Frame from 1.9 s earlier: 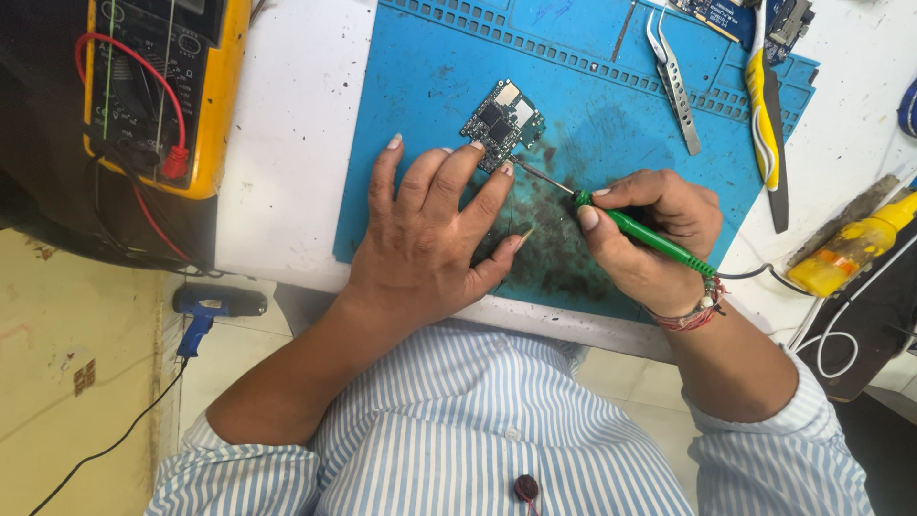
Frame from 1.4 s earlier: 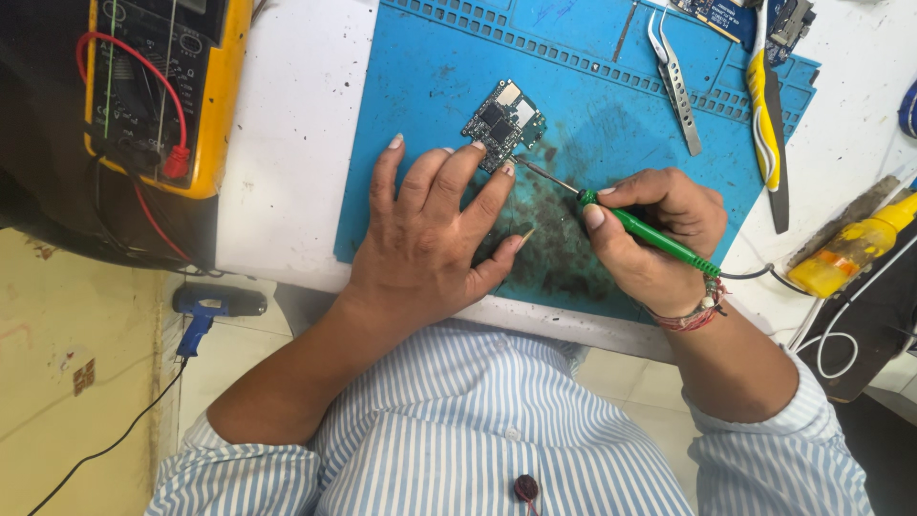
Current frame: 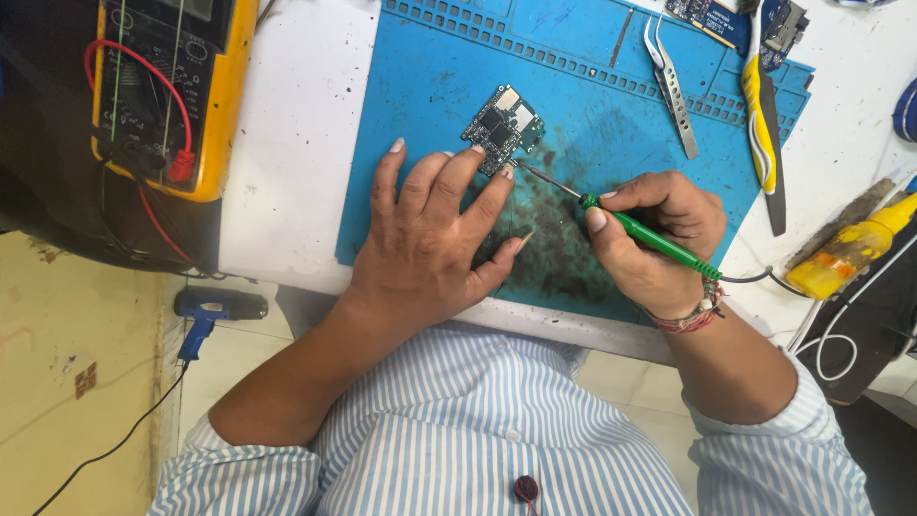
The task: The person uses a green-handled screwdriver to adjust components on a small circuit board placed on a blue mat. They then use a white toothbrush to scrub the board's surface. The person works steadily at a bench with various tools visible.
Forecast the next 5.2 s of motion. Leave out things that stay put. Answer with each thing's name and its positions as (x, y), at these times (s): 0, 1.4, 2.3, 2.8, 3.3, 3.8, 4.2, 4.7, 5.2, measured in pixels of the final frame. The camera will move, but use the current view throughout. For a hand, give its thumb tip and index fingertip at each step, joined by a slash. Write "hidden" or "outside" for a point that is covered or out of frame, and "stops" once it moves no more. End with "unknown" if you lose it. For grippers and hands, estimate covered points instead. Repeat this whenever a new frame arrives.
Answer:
green-handled soldering iron: (629, 226) (632, 226) (630, 228) (630, 227) (630, 228) (628, 227) (628, 226) (654, 212) (641, 229)
left hand: (518, 243)/(502, 176) (518, 244)/(501, 176) (518, 244)/(503, 174) (518, 244)/(502, 177) (517, 244)/(501, 176) (517, 245)/(502, 178) (517, 245)/(501, 178) (509, 219)/(481, 150) (476, 203)/(513, 133)
right hand: (597, 211)/(615, 204) (600, 211)/(616, 204) (596, 213)/(614, 206) (596, 212)/(613, 207) (595, 214)/(611, 206) (595, 212)/(611, 204) (595, 212)/(610, 205) (634, 194)/(644, 189) (614, 214)/(628, 206)

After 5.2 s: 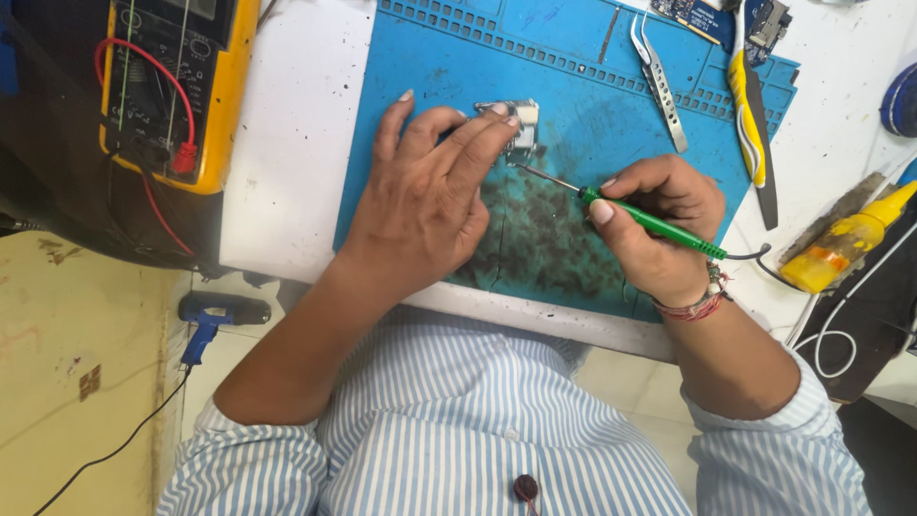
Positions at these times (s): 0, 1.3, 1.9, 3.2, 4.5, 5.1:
left hand: (470, 192)/(503, 120) (473, 202)/(476, 159) (475, 204)/(477, 160) (394, 14)/outside (474, 210)/(473, 165) (476, 211)/(475, 167)
right hand: (603, 202)/(617, 194) (590, 202)/(601, 193) (591, 197)/(602, 190) (592, 189)/(605, 192) (589, 199)/(601, 193) (588, 199)/(598, 189)

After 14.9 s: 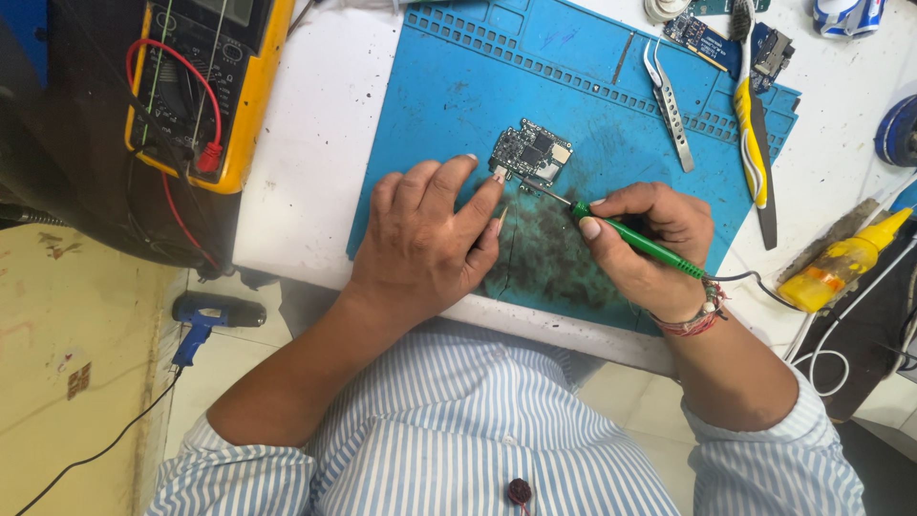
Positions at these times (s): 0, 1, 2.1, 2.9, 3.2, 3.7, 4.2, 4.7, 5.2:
small dark circuit board: (531, 155) (532, 154) (534, 148) (536, 152) (539, 172) (516, 184) (518, 179) (517, 184) (524, 179)
yellow and white toothbrush: (744, 103) (744, 103) (744, 103) (744, 103) (738, 105) (669, 188) (603, 250) (595, 254) (606, 256)
right hand: (591, 221)/(601, 210) (603, 215)/(612, 208) outside unknown

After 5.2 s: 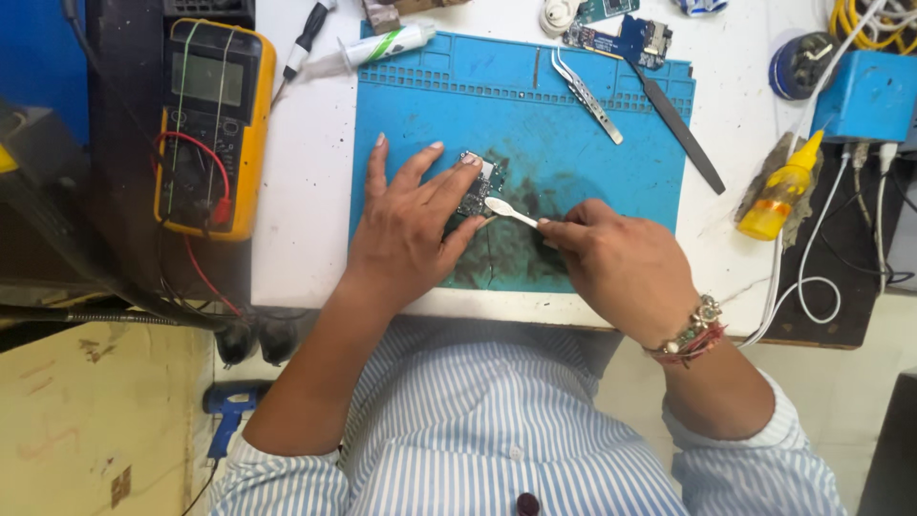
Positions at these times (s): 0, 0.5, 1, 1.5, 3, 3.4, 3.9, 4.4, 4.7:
yellow and white toothbrush: (567, 236) (574, 228) (583, 195) (579, 207) (545, 183) (548, 188) (545, 187) (543, 190) (546, 195)
right hand: (558, 244)/(538, 229) (568, 243)/(545, 225) (547, 219)/(545, 195) (524, 208)/(526, 190) (508, 203)/(482, 193) (510, 205)/(487, 194) (505, 204)/(480, 192) (503, 204)/(480, 190) (505, 209)/(485, 198)

